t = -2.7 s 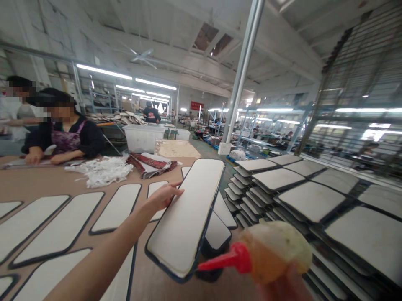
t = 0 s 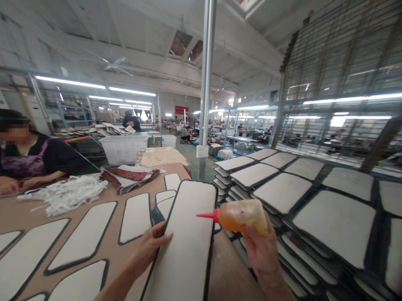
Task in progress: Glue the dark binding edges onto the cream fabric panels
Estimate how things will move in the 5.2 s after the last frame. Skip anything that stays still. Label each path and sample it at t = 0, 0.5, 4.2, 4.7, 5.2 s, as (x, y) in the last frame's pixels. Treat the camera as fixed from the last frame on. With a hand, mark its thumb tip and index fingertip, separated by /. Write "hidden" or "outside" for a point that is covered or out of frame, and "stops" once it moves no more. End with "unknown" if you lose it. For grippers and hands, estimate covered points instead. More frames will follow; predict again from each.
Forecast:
glue bottle with red nozzle: (240, 217) (234, 222) hidden (277, 242) (249, 214)
cream panel with dark edging: (185, 242) (184, 245) outside (142, 257) (142, 257)
cream panel with dark edging: (185, 234) (185, 234) (185, 234) (185, 234) (184, 224)
left hand: (177, 233)/(179, 224) (168, 247)/(175, 225) outside (148, 266)/(147, 258) (168, 209)/(156, 206)
right hand: (249, 221)/(256, 207) (240, 224)/(244, 211) unknown

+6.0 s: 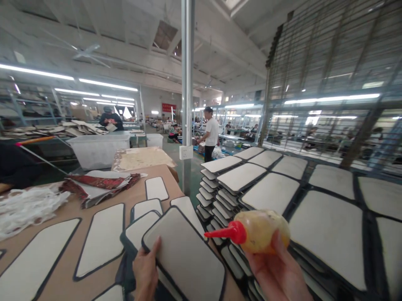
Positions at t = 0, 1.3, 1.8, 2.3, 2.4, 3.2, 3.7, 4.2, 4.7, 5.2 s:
glue bottle with red nozzle: (259, 232) (298, 238) (296, 243) (313, 258) (308, 255) (304, 256) (302, 263) outside (299, 297) outside
cream panel with dark edging: (185, 255) hidden hidden outside outside outside outside outside outside outside
right hand: (279, 224)/(268, 213) (325, 233)/(292, 203) (326, 246)/(292, 212) (347, 268)/(308, 223) (340, 267)/(305, 223) (333, 268)/(296, 215) (336, 281)/(301, 222) outside/(289, 258) outside/(279, 236) outside/(282, 251)

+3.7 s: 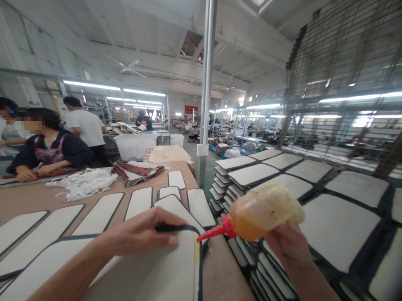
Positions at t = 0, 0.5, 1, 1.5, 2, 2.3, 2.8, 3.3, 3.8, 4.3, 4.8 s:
glue bottle with red nozzle: (263, 213) (261, 241) (255, 228) (259, 237) (252, 219) (248, 220) (244, 216) (251, 231) (256, 225) (255, 219) (269, 199)
cream panel with dark edging: (132, 272) (129, 284) (129, 290) (132, 288) (133, 281) (134, 280) (134, 281) (134, 276) (147, 254) (159, 247) (150, 251)
left hand: (180, 244)/(191, 232) (176, 239)/(185, 235) (177, 234)/(185, 231) (174, 228)/(180, 226) (172, 226)/(179, 224) (171, 226)/(180, 221) (173, 227)/(182, 219) (167, 220)/(177, 210) (165, 207)/(169, 198) (166, 206)/(165, 197) (164, 208)/(166, 199)
right hand: (276, 218)/(270, 193) (271, 241)/(260, 216) (265, 229)/(253, 200) (272, 238)/(257, 212) (262, 225)/(260, 206) (259, 226)/(255, 207) (253, 218)/(252, 197) (263, 236)/(254, 209) (266, 233)/(271, 212) (264, 225)/(268, 204) (281, 200)/(276, 185)

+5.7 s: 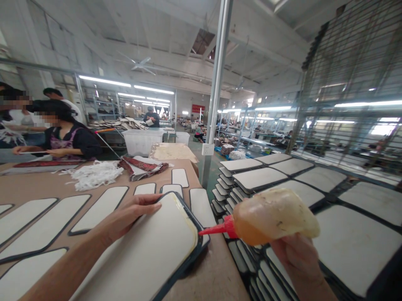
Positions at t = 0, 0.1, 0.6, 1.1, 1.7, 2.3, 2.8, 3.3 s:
glue bottle with red nozzle: (270, 217) (269, 224) (261, 211) (258, 216) (255, 224) (255, 238) (259, 251) (264, 265)
cream panel with dark edging: (144, 253) (147, 250) (161, 249) (167, 253) (163, 260) (157, 272) stops
left hand: (165, 206)/(170, 197) (166, 204)/(169, 196) (169, 204)/(169, 195) (171, 205)/(168, 200) (170, 206)/(166, 204) (170, 207)/(167, 209) (172, 205)/(169, 206) (172, 202)/(172, 202)
right hand: (282, 227)/(279, 196) (278, 230)/(275, 199) (271, 218)/(273, 195) (267, 221)/(271, 199) (266, 229)/(267, 209) (268, 243)/(260, 217) (273, 257)/(263, 234) (280, 273)/(267, 249)

